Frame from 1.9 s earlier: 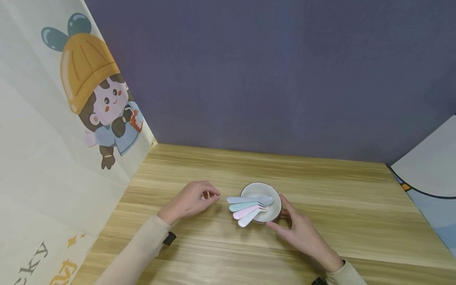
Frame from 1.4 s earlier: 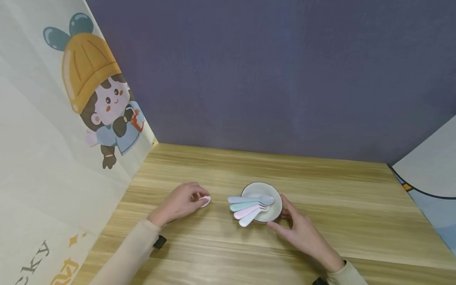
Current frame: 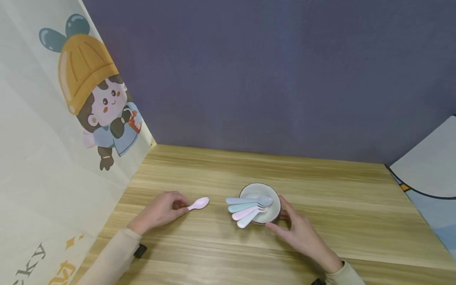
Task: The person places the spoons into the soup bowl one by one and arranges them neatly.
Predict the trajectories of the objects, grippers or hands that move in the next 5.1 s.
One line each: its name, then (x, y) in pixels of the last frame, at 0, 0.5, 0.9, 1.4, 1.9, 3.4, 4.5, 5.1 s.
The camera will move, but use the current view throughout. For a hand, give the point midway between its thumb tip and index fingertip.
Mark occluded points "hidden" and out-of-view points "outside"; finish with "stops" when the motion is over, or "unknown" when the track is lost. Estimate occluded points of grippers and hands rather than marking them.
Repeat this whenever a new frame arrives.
pink plastic spoon: (192, 207) (192, 207) (192, 207) (188, 207) (188, 205) (194, 199) (201, 196) (207, 194)
left hand: (190, 210) (186, 214) (183, 217) (182, 214) (181, 212) (187, 205) (196, 203) (200, 200)

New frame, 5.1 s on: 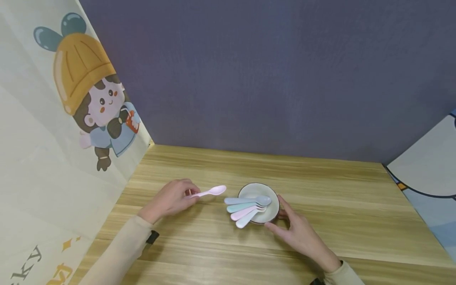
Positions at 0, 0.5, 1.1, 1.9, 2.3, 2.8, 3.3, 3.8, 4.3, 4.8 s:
pink plastic spoon: (207, 192) (211, 191) (217, 190) (229, 188) (235, 188) (242, 190) (247, 193) (248, 193) (250, 195) (252, 197)
left hand: (200, 199) (204, 197) (209, 196) (221, 193) (228, 193) (234, 195) (240, 196) (241, 196) (245, 198) (248, 199)

